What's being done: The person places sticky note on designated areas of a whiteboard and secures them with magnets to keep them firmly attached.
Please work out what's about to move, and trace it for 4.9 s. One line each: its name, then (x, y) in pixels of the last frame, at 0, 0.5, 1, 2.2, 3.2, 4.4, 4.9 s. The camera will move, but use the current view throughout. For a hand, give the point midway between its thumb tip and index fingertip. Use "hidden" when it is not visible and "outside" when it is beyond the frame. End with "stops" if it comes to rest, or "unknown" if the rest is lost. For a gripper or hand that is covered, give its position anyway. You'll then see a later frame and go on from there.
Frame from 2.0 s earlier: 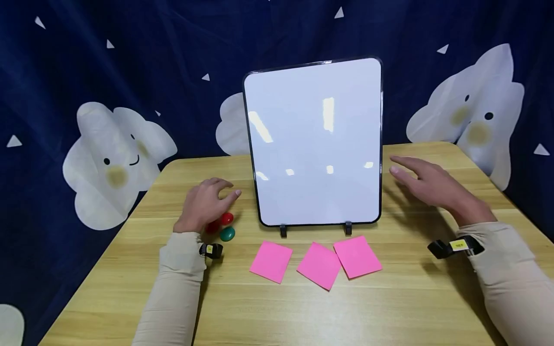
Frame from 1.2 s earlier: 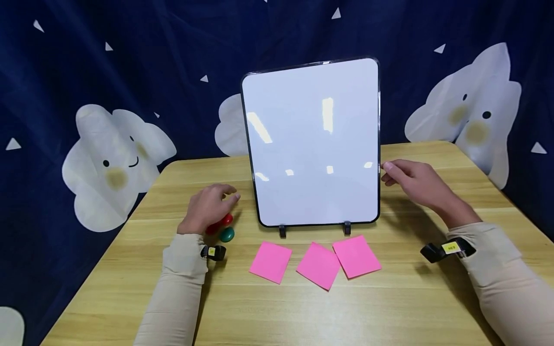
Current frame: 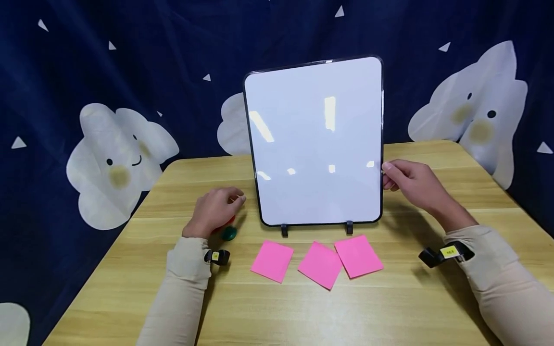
left hand: (242, 198) (240, 203) (234, 205) (236, 210) (230, 216) (230, 230) (231, 230)
right hand: (383, 170) (387, 177) (389, 189) (360, 227) (356, 242) stops

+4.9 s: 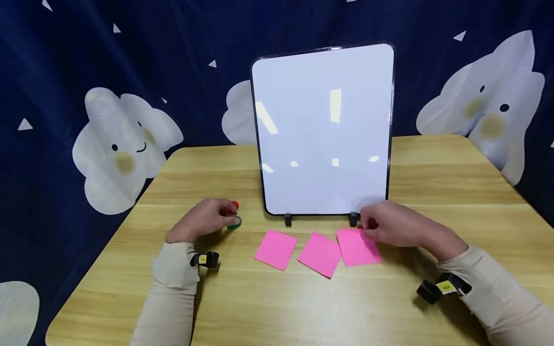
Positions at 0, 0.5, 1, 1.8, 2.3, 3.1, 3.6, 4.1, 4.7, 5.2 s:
pink sticky note: (358, 247) (351, 233) (351, 228) (353, 216) (354, 207) (357, 180) (364, 169) (369, 163) stops
right hand: (364, 235) (363, 225) (361, 221) (363, 210) (364, 201) (369, 174) (377, 161) (384, 155) stops

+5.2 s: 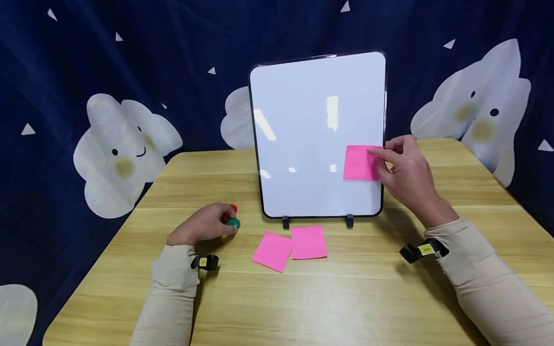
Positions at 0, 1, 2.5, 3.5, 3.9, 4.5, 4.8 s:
green round magnet: (233, 224) (233, 221) (239, 205) (239, 200) (240, 198) (244, 191) (255, 187)
left hand: (232, 227) (233, 225) (239, 208) (239, 202) (239, 201) (244, 193) (256, 189)

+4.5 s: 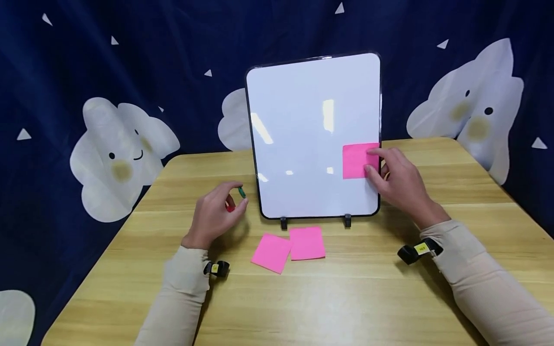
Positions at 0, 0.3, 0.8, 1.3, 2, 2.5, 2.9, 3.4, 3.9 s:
green round magnet: (241, 192) (253, 188) (270, 181) (285, 174) (307, 171) (321, 166) (331, 159) (340, 155) (353, 153)
left hand: (242, 194) (253, 190) (270, 182) (287, 175) (309, 171) (323, 166) (333, 160) (341, 157) (354, 154)

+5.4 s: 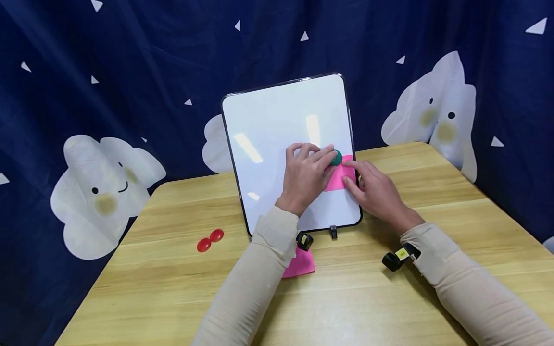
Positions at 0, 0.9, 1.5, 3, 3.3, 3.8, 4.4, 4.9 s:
left hand: (335, 159) (335, 158) (334, 159) (292, 196) (277, 191) (260, 197) (221, 202) (209, 219)
right hand: (343, 173) (344, 172) (344, 173) (339, 176) (326, 185) (307, 213) (298, 235) (297, 245)

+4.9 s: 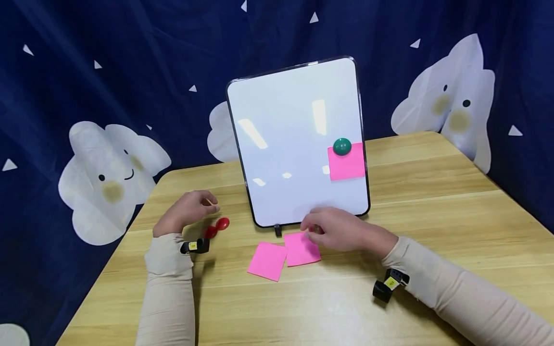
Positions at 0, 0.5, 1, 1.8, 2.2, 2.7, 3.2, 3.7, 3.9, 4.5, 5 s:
red round magnet: (210, 233) (210, 233) (210, 233) (213, 233) (222, 232) (226, 229) stops
red round magnet: (222, 224) (222, 224) (222, 224) (224, 222) (228, 219) (233, 217) stops
left hand: (214, 208) (211, 222) (211, 228) (214, 229) (224, 223) (232, 221) (230, 220) (225, 225) (225, 226) (224, 230) (223, 232)
right hand: (303, 236) (303, 240) (303, 244) (308, 252) (312, 253) (313, 248) (318, 248) (314, 249) (313, 248) (310, 246) (312, 241)

